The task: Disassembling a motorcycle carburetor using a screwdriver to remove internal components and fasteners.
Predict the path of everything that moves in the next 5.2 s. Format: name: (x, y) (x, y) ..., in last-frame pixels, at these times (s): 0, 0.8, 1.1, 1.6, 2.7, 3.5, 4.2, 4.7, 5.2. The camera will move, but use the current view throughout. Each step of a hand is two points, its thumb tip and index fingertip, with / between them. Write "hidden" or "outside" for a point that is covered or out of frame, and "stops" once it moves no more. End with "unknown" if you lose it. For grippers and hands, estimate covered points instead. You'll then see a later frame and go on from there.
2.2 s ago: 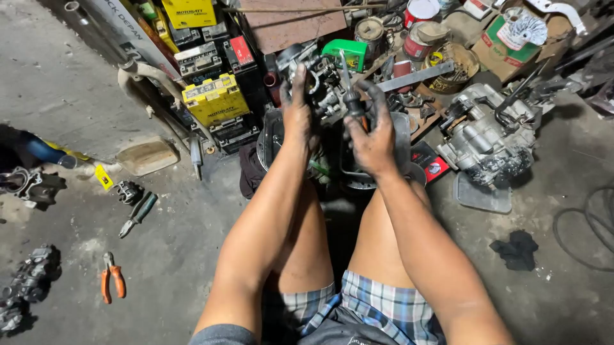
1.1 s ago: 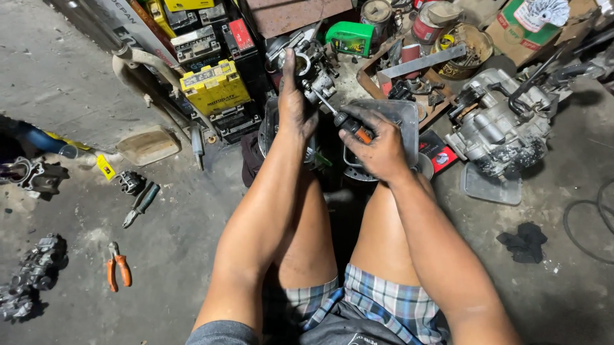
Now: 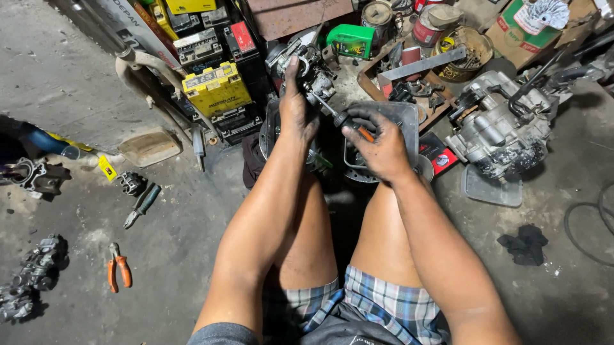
silver metal carburetor: (304, 67) (298, 69) (296, 63) (292, 58) (298, 61) (293, 62) (291, 62) (293, 68) (293, 68)
left hand: (293, 63)/(306, 56) (296, 64)/(299, 68) (298, 61)/(292, 73) (301, 50)/(279, 78) (300, 64)/(290, 81) (295, 59)/(296, 67) (293, 57)/(296, 64) (293, 66)/(299, 66) (291, 64)/(299, 67)
right hand: (345, 134)/(349, 115) (352, 128)/(356, 114) (358, 121)/(358, 118) (357, 116)/(356, 115) (365, 121)/(365, 111) (366, 125)/(364, 114) (357, 132)/(365, 116) (359, 125)/(364, 113) (355, 133)/(373, 112)

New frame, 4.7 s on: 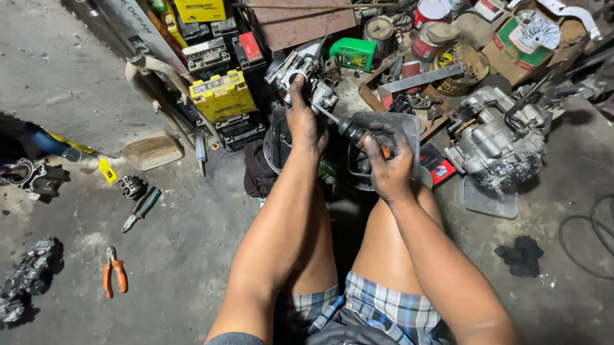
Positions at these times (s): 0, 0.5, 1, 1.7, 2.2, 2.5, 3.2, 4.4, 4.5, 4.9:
right hand: (364, 135)/(369, 124) (360, 143)/(378, 123) (368, 136)/(379, 123) (368, 135)/(375, 125) (367, 135)/(372, 123) (379, 131)/(375, 125) (363, 138)/(377, 121) (371, 134)/(377, 125) (360, 140)/(378, 123) (360, 139)/(376, 124)

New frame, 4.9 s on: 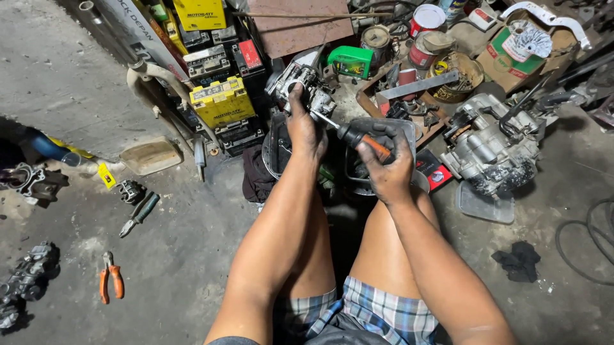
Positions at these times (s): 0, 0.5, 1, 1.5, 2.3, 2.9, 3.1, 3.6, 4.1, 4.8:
right hand: (357, 144)/(373, 129) (359, 143)/(373, 126) (360, 141)/(385, 121) (372, 136)/(376, 127) (356, 141)/(378, 121) (367, 138)/(370, 127) (360, 142)/(374, 122) (371, 138)/(377, 127) (381, 133)/(375, 126) (374, 135)/(369, 126)

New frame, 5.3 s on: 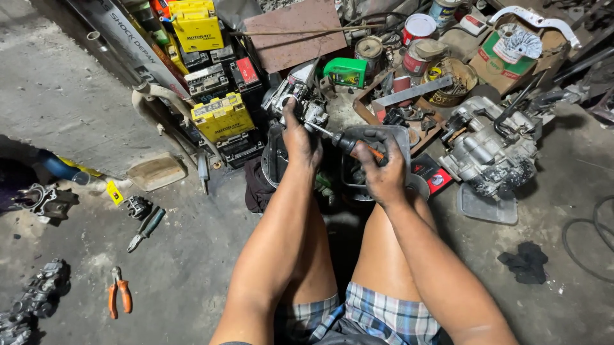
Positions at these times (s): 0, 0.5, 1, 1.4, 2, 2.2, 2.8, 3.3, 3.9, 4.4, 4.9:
right hand: (356, 140)/(363, 132) (370, 138)/(368, 130) (372, 137)/(367, 133) (371, 139)/(366, 133) (354, 143)/(361, 130) (373, 138)/(365, 135) (362, 142)/(365, 131) (356, 141)/(369, 130) (368, 139)/(373, 129) (370, 140)/(368, 138) (386, 141)/(370, 153)

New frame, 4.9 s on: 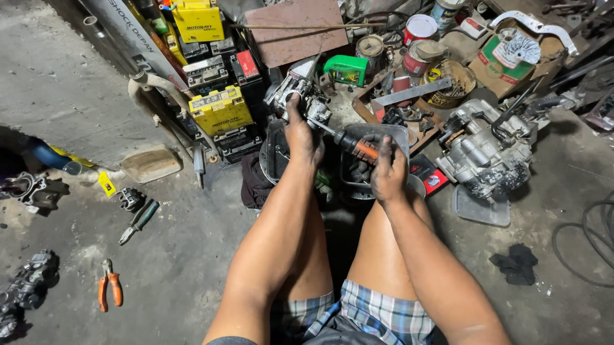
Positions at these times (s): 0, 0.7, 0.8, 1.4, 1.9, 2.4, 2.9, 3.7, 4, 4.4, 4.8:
right hand: (387, 140)/(370, 152) (352, 146)/(362, 137) (352, 148)/(363, 139) (357, 146)/(370, 131) (365, 144)/(370, 133) (375, 140)/(371, 134) (378, 140)/(370, 135) (374, 129)/(377, 122) (383, 132)/(380, 125) (377, 142)/(375, 136) (368, 147)/(376, 136)

